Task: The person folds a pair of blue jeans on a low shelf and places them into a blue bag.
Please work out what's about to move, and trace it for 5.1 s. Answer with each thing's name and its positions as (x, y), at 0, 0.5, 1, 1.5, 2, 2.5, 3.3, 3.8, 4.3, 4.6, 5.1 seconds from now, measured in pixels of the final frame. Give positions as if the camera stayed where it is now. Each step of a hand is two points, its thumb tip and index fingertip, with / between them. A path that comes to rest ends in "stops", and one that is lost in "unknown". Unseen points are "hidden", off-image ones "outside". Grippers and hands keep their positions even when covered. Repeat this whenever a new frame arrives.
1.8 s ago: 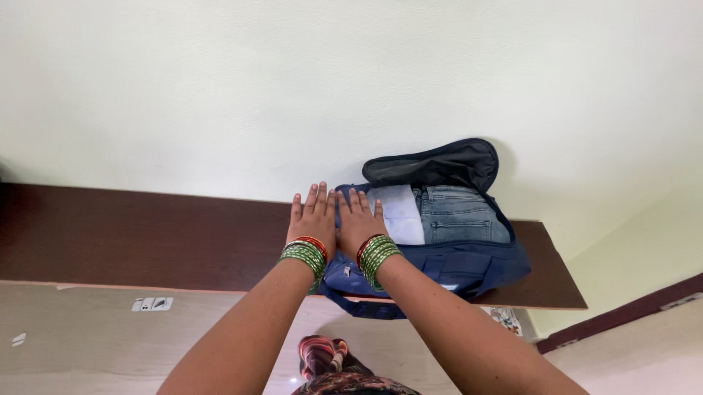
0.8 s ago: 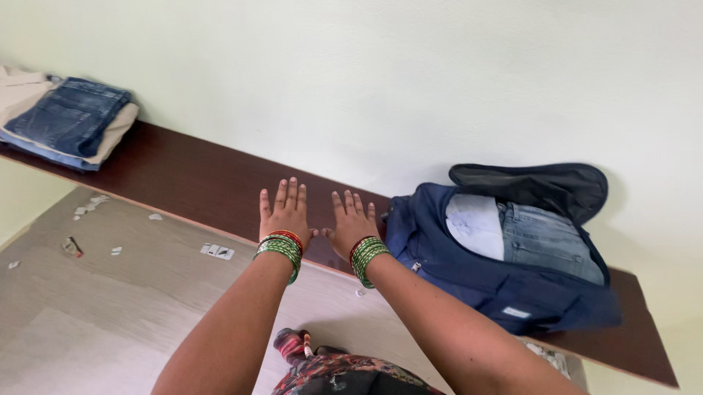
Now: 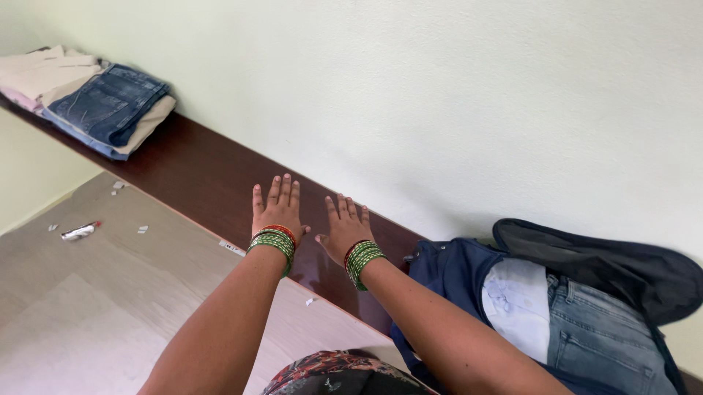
dark blue jeans: (109, 103) (109, 103) (109, 103) (109, 103) (109, 103) (109, 103) (109, 103) (109, 103) (109, 103) (109, 103) (147, 121)
left hand: (308, 227)/(295, 182) (277, 230)/(261, 185) (234, 223)/(215, 177) (180, 229)/(159, 181) (150, 221)/(126, 173) (136, 188)/(111, 141) (112, 160)/(93, 114) (102, 152)/(93, 110) (140, 156)/(136, 117) (157, 156)/(150, 120) (164, 150)/(150, 121)
right hand: (317, 237)/(329, 198) (284, 239)/(293, 198) (254, 235)/(265, 193) (219, 236)/(229, 192) (185, 224)/(195, 182) (163, 201)/(171, 161) (137, 173)/(146, 135) (141, 164)/(157, 132) (178, 166)/(201, 145) (192, 162)/(210, 145) (208, 172)/(248, 164)

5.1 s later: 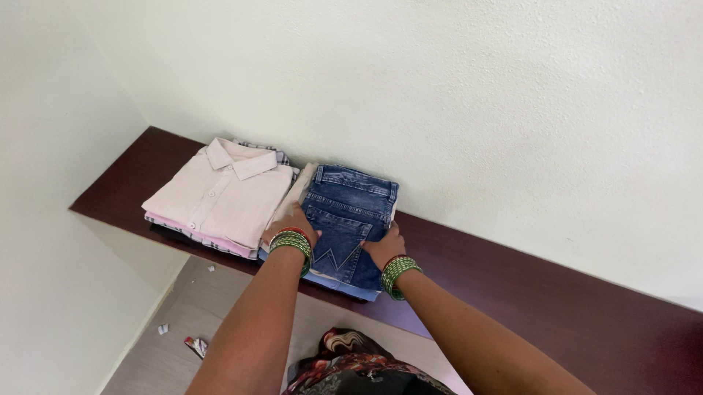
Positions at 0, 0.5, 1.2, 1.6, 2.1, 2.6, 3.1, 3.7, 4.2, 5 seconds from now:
dark blue jeans: (346, 225) (347, 226) (373, 246) (397, 265) (442, 297) (506, 318) (556, 345) (565, 321) (523, 311) (547, 331)
left hand: (320, 234)/(293, 202) (319, 228)/(288, 219) (339, 242)/(328, 239) (339, 265)/(342, 230) (391, 269)/(375, 245) (438, 264)/(423, 237) (507, 274)/(514, 263) (494, 323)/(516, 295) (455, 331)/(486, 302) (462, 353)/(503, 314)
right hand: (362, 243)/(395, 221) (367, 237)/(390, 247) (395, 258)/(401, 235) (428, 234)/(415, 238) (470, 247)/(446, 257) (510, 287)/(502, 289) (558, 336)/(550, 342) (569, 342)/(580, 344) (541, 345)/(566, 337) (561, 368)/(578, 366)

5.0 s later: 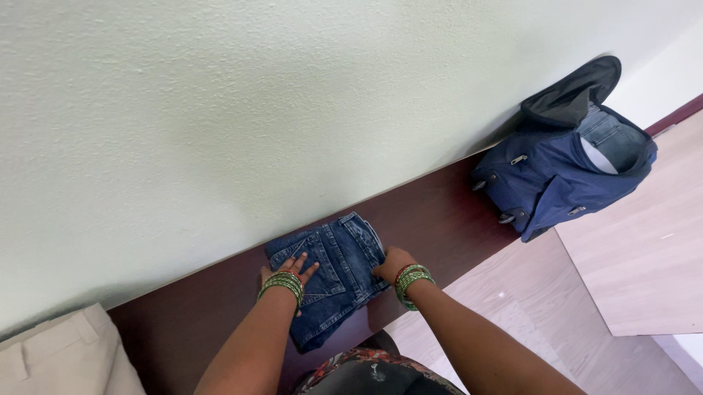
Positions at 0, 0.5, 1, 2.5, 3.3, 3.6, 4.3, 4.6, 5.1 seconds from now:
dark blue jeans: (327, 276) (342, 250) (389, 219) (360, 225) (330, 224) (322, 225) (316, 225) (313, 230) (306, 239)
left hand: (299, 324)/(317, 261) (318, 289)/(330, 237) (375, 255)/(377, 209) (311, 206)/(303, 209) (246, 231)/(237, 228) (231, 226)/(221, 225) (285, 242)/(259, 219) (287, 250)/(267, 220) (300, 247)/(278, 215)
right hand: (374, 273)/(385, 261) (389, 248)/(397, 236) (437, 207)/(442, 192) (327, 219)/(315, 218) (308, 267)/(303, 231) (317, 279)/(300, 244) (327, 268)/(308, 241) (327, 252)/(312, 228) (358, 240)/(345, 210)

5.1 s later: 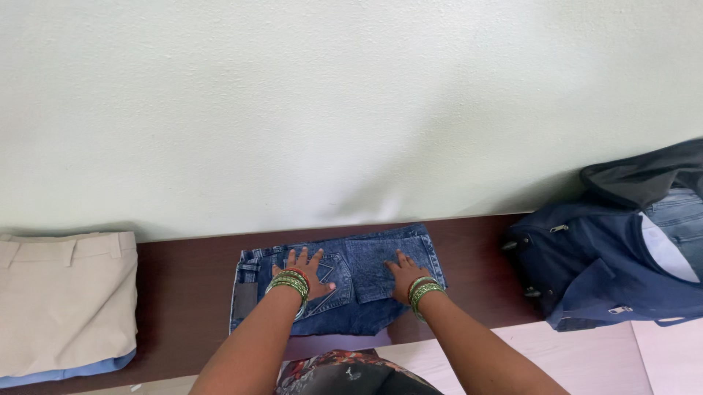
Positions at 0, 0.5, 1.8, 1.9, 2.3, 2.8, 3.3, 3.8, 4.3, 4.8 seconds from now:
dark blue jeans: (341, 281) (336, 289) (335, 291) (334, 290) (335, 289) (331, 294) (338, 289) (346, 285) (367, 277) (373, 276)
left hand: (334, 288)/(320, 251) (376, 293)/(365, 252) (379, 302)/(366, 267) (378, 303)/(366, 268) (377, 303)/(366, 268) (395, 263)/(363, 256) (347, 264)/(317, 251) (293, 275)/(275, 256) (299, 268)/(289, 247) (315, 286)/(297, 269)
right hand: (392, 295)/(385, 261) (410, 300)/(400, 265) (414, 276)/(415, 231) (417, 274)/(416, 231) (422, 260)/(417, 246) (388, 240)/(381, 247) (345, 248)/(329, 256) (324, 275)/(321, 269) (361, 304)/(351, 275) (368, 300)/(359, 275)

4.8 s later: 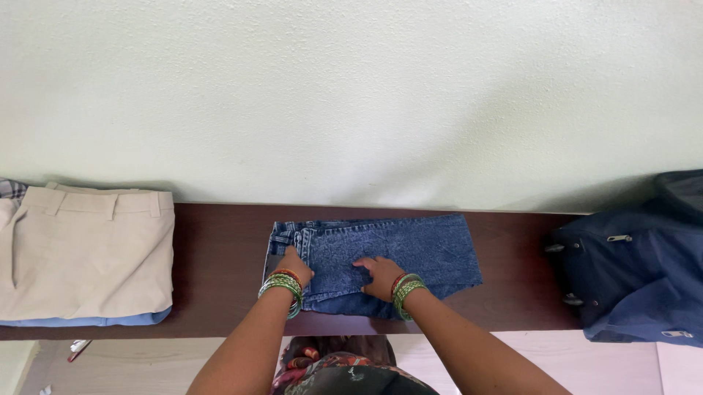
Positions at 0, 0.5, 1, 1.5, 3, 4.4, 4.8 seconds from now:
dark blue jeans: (371, 266) (363, 264) (334, 261) (307, 264) (325, 277) (367, 257) (360, 258)
left hand: (309, 273)/(292, 252) (303, 278)/(284, 243) (250, 273)/(247, 249) (224, 257)/(223, 254) (426, 264)/(407, 241) (471, 267)/(463, 231) (434, 256)/(452, 232)
right hand: (364, 291)/(357, 264) (351, 279)/(353, 263) (310, 274)/(322, 262) (272, 285)/(282, 263) (415, 259)/(417, 242) (532, 223)/(538, 209) (505, 221)/(515, 206)

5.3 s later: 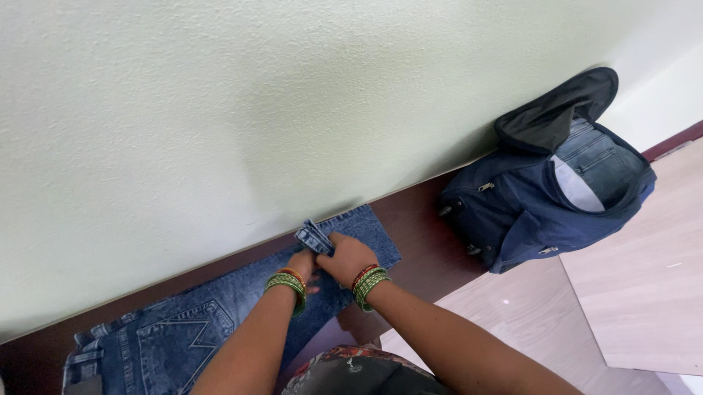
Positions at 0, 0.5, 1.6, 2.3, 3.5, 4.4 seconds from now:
dark blue jeans: (236, 316) (236, 321) (236, 303) (222, 299) (180, 331) (199, 315)
left hand: (313, 244)/(317, 255) (301, 246)/(304, 251) (293, 286)/(294, 243) (259, 294)/(271, 254) (163, 305)/(194, 307) (242, 304)/(233, 267)
right hand: (320, 258)/(333, 249) (296, 282)/(298, 268) (326, 256)/(318, 229) (328, 263)/(336, 217) (197, 319)/(202, 270) (246, 305)/(239, 272)

